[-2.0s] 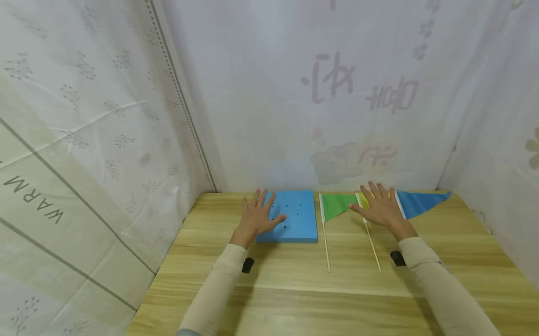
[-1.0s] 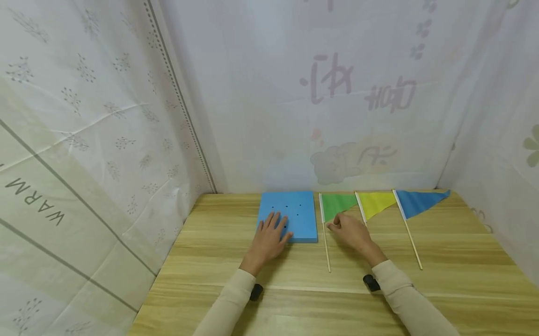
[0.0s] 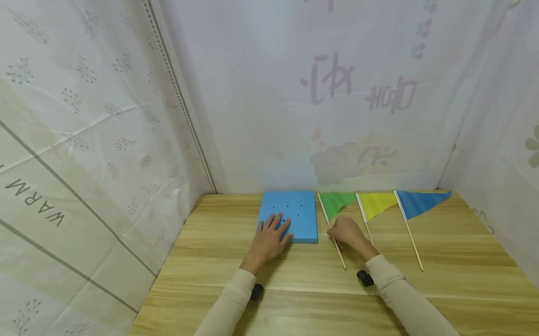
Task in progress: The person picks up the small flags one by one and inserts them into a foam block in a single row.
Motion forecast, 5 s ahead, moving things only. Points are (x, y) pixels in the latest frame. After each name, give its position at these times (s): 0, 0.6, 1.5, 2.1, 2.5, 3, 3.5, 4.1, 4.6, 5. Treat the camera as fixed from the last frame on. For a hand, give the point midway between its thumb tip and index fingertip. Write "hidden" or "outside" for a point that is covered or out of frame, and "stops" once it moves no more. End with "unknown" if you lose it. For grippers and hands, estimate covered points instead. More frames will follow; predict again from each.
green pennant flag on a stick: (331, 207) (332, 203) (329, 190) (329, 176) (329, 170) (326, 161) (319, 156) (311, 147) (306, 146) (302, 145)
right hand: (328, 237) (328, 234) (326, 223) (324, 214) (323, 209) (317, 202) (311, 196) (302, 188) (295, 185) (289, 183)

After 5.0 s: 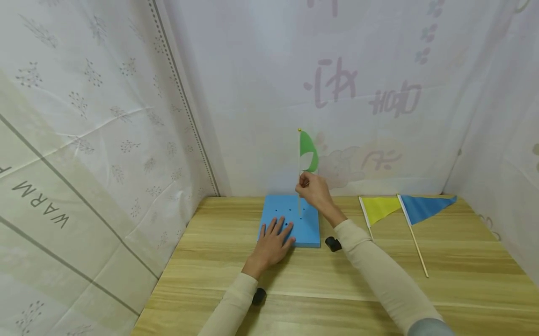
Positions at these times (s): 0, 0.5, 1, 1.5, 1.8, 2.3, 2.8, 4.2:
green pennant flag on a stick: (305, 148) (296, 149) (287, 149) (281, 152) (276, 154) (273, 157) (272, 161) (281, 161)
right hand: (293, 186) (284, 186) (277, 185) (271, 186) (268, 187) (265, 190) (265, 193) (283, 188)

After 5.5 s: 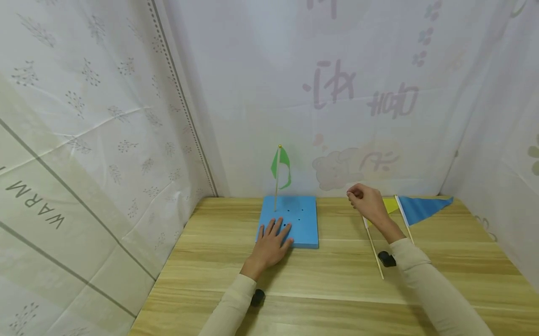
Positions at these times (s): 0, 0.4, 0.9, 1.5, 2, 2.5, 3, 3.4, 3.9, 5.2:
yellow pennant flag on a stick: (387, 205) (387, 205) (387, 205) (370, 210) (368, 210) (370, 206) (370, 200) (370, 193) (368, 189) (363, 167)
right hand: (342, 195) (355, 203) (364, 230) (368, 241) (369, 242) (367, 240) (366, 233) (365, 228) (365, 224) (356, 209)

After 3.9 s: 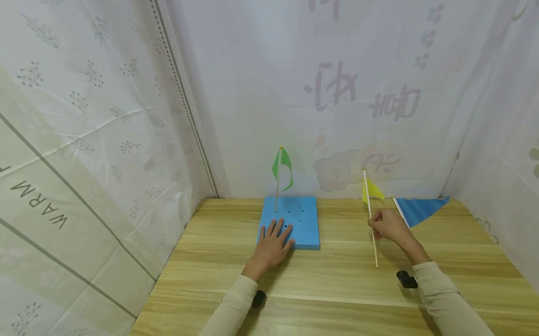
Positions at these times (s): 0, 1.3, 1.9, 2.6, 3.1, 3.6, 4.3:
yellow pennant flag on a stick: (371, 190) (367, 168) (363, 161) (361, 156) (353, 150) (345, 147) (328, 145)
right hand: (366, 225) (357, 210) (352, 205) (347, 201) (340, 196) (331, 193) (316, 189)

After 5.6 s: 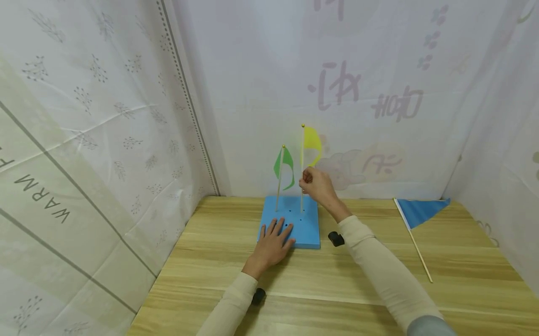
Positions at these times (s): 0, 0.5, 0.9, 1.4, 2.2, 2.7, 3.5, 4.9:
yellow pennant flag on a stick: (309, 142) (309, 142) (306, 146) (303, 151) (298, 156) stops
right hand: (294, 182) (292, 181) (288, 183) (287, 187) (284, 190) (293, 191) (326, 192) (402, 226)

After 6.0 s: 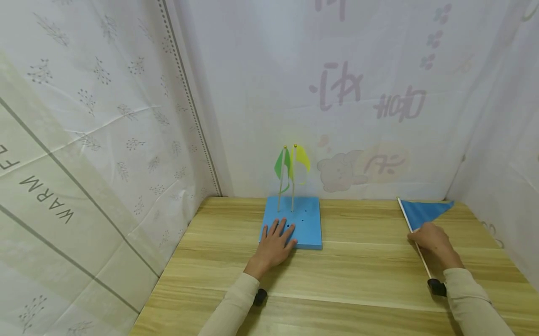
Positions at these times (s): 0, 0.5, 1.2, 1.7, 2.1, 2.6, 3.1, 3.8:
blue pennant flag on a stick: (417, 214) (422, 213) (416, 201) (410, 189) (409, 178) (403, 168) (391, 159) (369, 153)
right hand: (412, 242) (413, 240) (408, 230) (401, 223) (396, 216) (387, 208) (373, 199) (352, 188)

